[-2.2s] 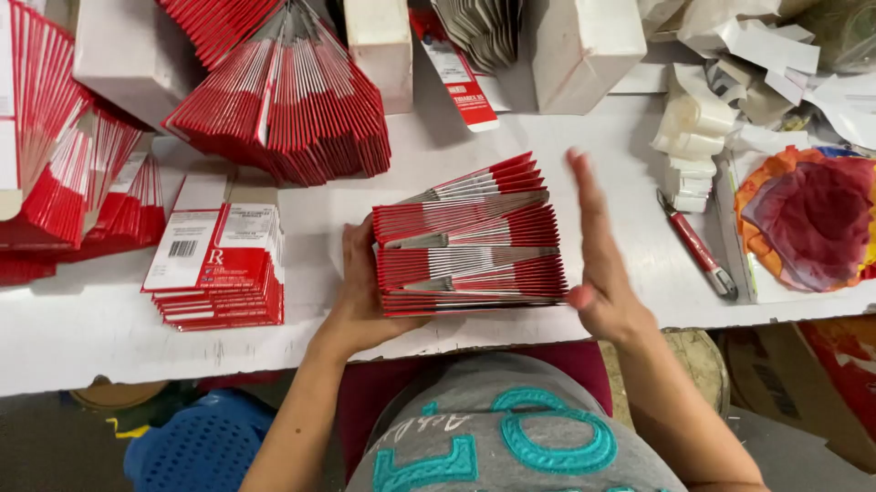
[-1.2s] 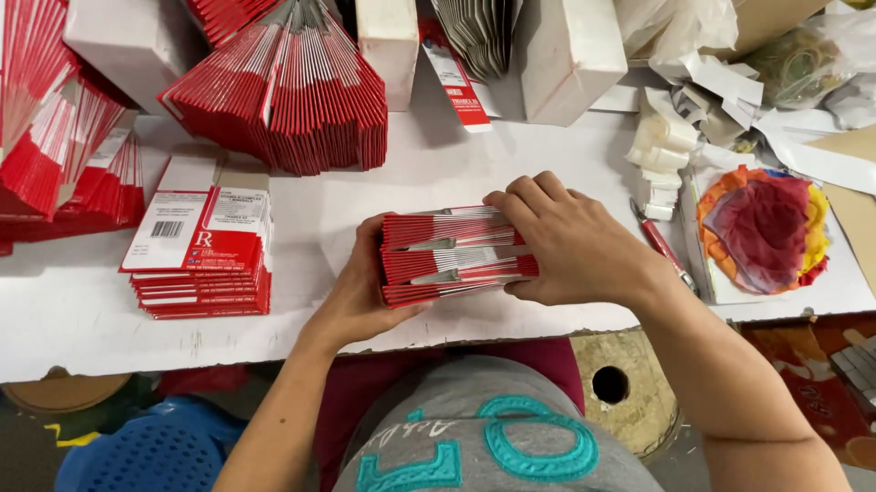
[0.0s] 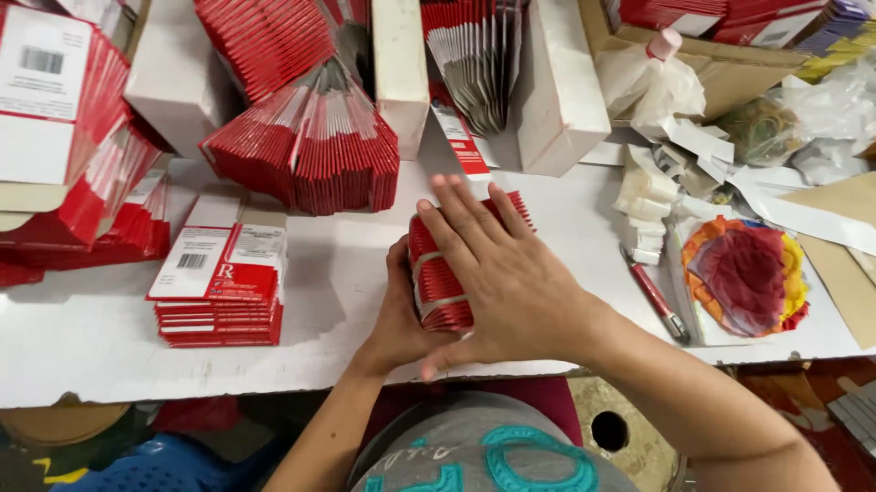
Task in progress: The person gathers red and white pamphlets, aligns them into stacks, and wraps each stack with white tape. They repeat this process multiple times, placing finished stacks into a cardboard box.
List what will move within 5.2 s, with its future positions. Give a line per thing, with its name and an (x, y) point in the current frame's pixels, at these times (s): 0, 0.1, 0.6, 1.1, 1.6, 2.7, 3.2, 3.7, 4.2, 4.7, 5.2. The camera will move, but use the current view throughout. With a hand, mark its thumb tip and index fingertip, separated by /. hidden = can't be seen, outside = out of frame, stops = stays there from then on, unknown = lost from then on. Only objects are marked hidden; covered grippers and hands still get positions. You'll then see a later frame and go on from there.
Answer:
stack of red and white folded cartons: (458, 267) (454, 271) (446, 261) (423, 271) (427, 275) (427, 280) (441, 269) stops
long white paper strip: (808, 219) (808, 219) (808, 219) (808, 219) (808, 219) (852, 206) (853, 222) (582, 296) (544, 335) (515, 302) (508, 296)
left hand: (477, 330)/(414, 232) (477, 331)/(414, 231) (460, 325)/(442, 208) (422, 316)/(431, 219) (435, 322)/(445, 234) (439, 332)/(432, 235) (456, 317)/(452, 230) stops
right hand: (437, 387)/(458, 173) (434, 401)/(434, 189) (486, 337)/(502, 185) (472, 368)/(517, 187) (454, 353)/(495, 218) (767, 191)/(777, 189) (875, 187)/outside (603, 341)/(571, 318) (567, 214)/(578, 188) (596, 183)/(602, 162) (593, 185)/(601, 164)

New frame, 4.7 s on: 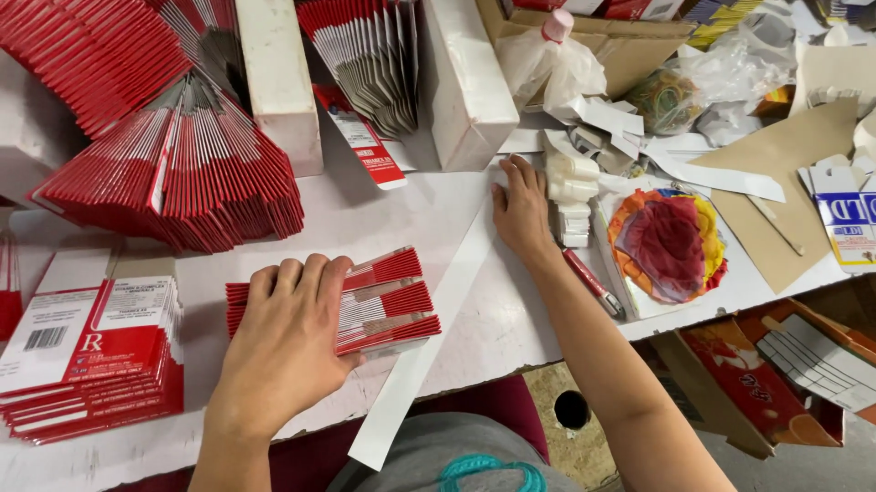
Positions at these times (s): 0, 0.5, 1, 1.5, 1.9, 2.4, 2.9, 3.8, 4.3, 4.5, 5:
long white paper strip: (438, 314) (432, 308) (457, 310) (465, 300) (470, 298) (482, 297) (476, 289) stops
left hand: (359, 362)/(341, 255) (360, 360)/(341, 255) (366, 361)/(348, 254) (369, 364)/(347, 257) (371, 359)/(350, 255) (371, 357)/(352, 254) (351, 360)/(331, 254) (296, 392)/(205, 273) (337, 382)/(208, 282) (339, 396)/(229, 290) (303, 408)/(233, 292)
right hand: (498, 184)/(501, 162) (497, 185)/(502, 163) (509, 186)/(507, 158) (503, 181)/(504, 153) (501, 176)/(502, 158) (503, 179)/(504, 157) (503, 282)/(531, 196) (389, 358)/(388, 255) (384, 363)/(407, 234) (394, 359)/(413, 235) (392, 359)/(391, 239)

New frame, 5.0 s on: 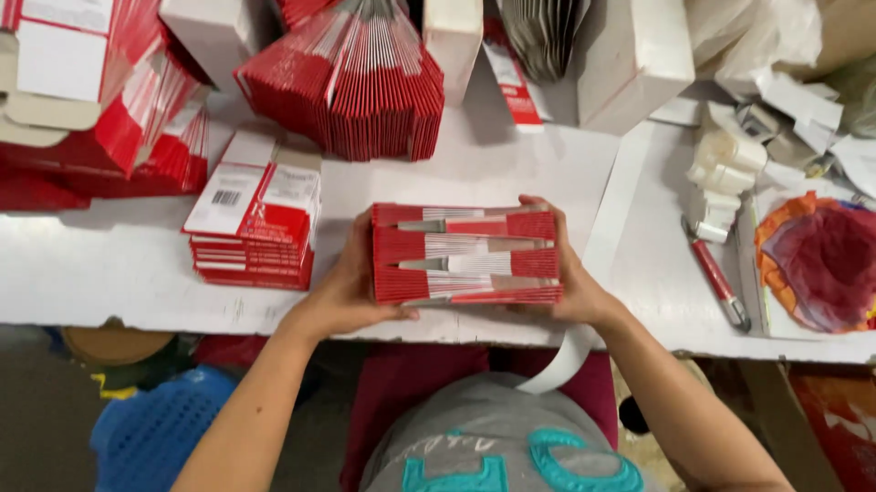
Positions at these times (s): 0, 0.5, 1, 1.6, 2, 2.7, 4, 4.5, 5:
stack of red and white folded cartons: (465, 256) (463, 259) (463, 262) (614, 213) (633, 183) (631, 191) (630, 190) (642, 188) (633, 207)
long white paper strip: (602, 253) (602, 253) (602, 253) (602, 253) (602, 253) (602, 253) (602, 253) (645, 225) (644, 206)
left hand: (417, 333)/(381, 216) (429, 325)/(386, 218) (429, 320)/(401, 228) (547, 257)/(538, 149) (613, 181)/(589, 174) (660, 144)/(651, 139) (646, 153)/(636, 154) (649, 157)/(641, 158) (640, 169)/(657, 153)
right hand: (505, 312)/(530, 197) (504, 317)/(548, 203) (503, 320)/(536, 212) (649, 259)/(683, 186) (678, 188)/(662, 191) (674, 196)/(664, 199) (635, 314)/(645, 259) (640, 232)/(649, 211) (636, 218)/(654, 202)

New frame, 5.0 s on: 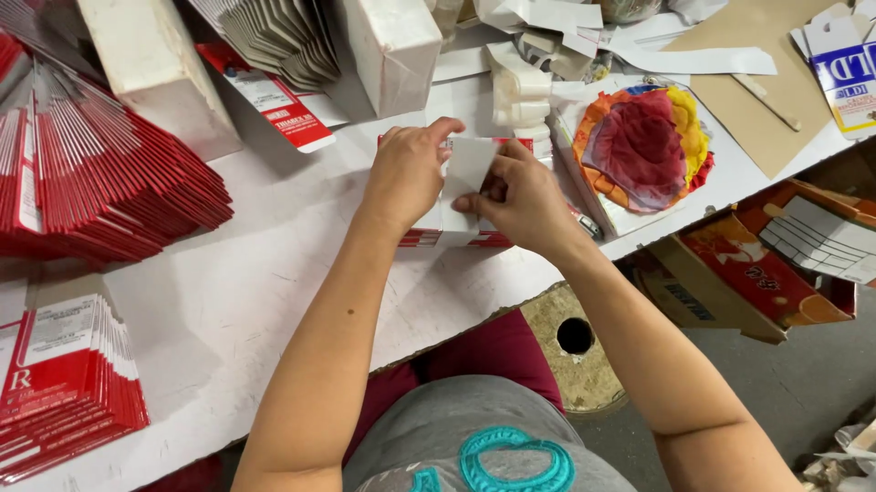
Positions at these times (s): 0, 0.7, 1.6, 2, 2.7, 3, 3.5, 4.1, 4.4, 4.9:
stack of red and white folded cartons: (454, 191) (464, 193) (462, 185) (469, 187) (468, 183) (467, 184) (468, 195) (456, 192) (462, 210) (463, 220)
long white paper strip: (463, 189) (482, 182) (456, 171) (469, 167) (472, 167) (475, 171) (476, 186) (459, 190) (470, 194) (486, 179)
left hand: (447, 149)/(457, 127) (454, 115)/(441, 166) (465, 129)/(450, 133) (470, 138)/(461, 124) (478, 137)/(477, 138) (479, 136)/(482, 140) (470, 140)/(473, 145) (458, 139)/(461, 141) (464, 161)/(458, 147) (470, 170)/(453, 155)
right hand: (458, 206)/(470, 180) (467, 200)/(505, 161) (490, 227)/(424, 232) (508, 226)/(430, 230) (505, 222)/(433, 231) (508, 221)/(434, 232) (476, 137)/(449, 101) (455, 120)/(448, 80) (470, 127)/(481, 49) (483, 152)/(488, 51)

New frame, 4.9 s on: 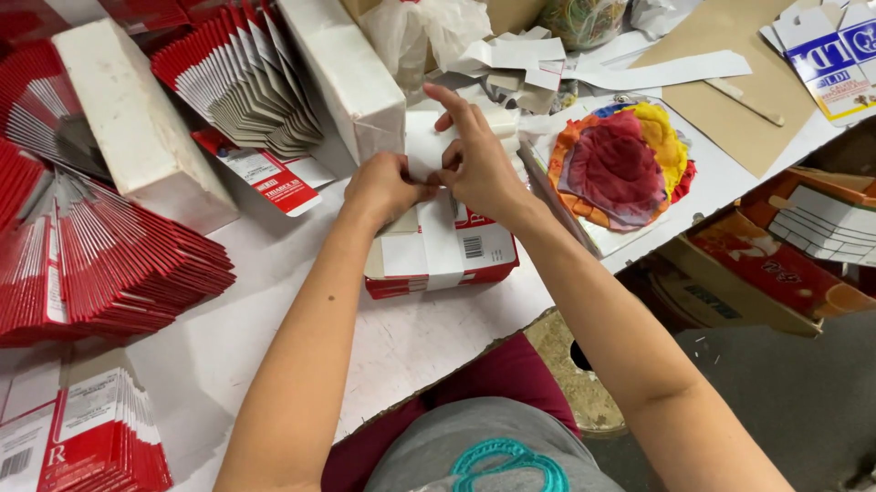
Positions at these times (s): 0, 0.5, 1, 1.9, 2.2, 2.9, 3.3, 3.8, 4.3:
stack of red and white folded cartons: (438, 243) (434, 239) (428, 233) (430, 223) (431, 226) (430, 230) (432, 228) (432, 230) (425, 231)
left hand: (437, 196)/(420, 184) (436, 186)/(424, 179) (428, 183)/(424, 179) (444, 275)/(435, 215) (442, 278)/(438, 225) stops
right hand: (444, 180)/(428, 90) (436, 195)/(457, 179) (442, 185)/(452, 175) (442, 177)/(454, 160) (534, 162)/(532, 154) (521, 173)/(500, 155) (498, 159)/(501, 141) (493, 141)/(496, 127) (491, 136)/(492, 129)

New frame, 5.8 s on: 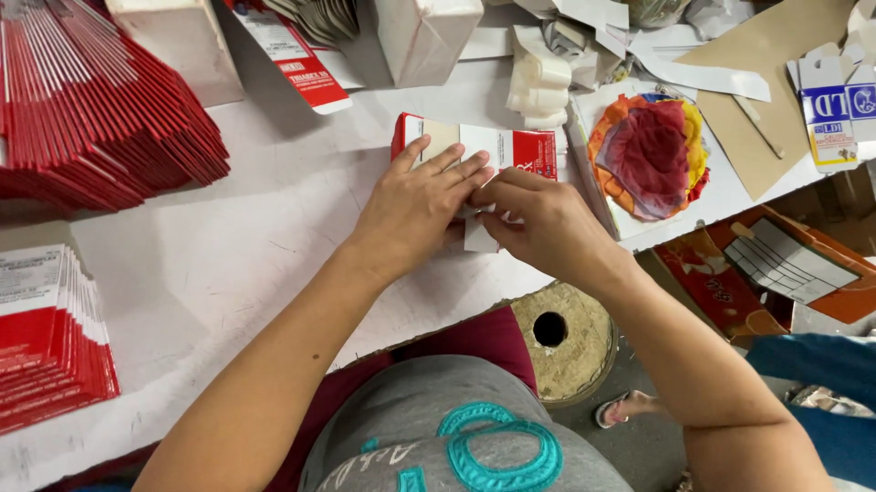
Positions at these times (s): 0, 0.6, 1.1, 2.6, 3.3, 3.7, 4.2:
stack of red and white folded cartons: (472, 171) (479, 171) (480, 173) (444, 244) (455, 260) (456, 235) (457, 241)
long white paper strip: (480, 178) (482, 169) (478, 168) (426, 247) (406, 281) (400, 268) (400, 270)
left hand: (458, 207)/(487, 170) (452, 231)/(491, 137) (483, 257)/(488, 134) (432, 315)/(431, 168) (469, 309)/(418, 233) (460, 305)/(414, 232) (458, 310)/(403, 226)
right hand: (484, 226)/(477, 211) (487, 228)/(474, 202) (469, 230)/(473, 181) (473, 309)/(522, 180) (467, 347)/(442, 194) (419, 375)/(423, 111) (416, 424)/(366, 178)

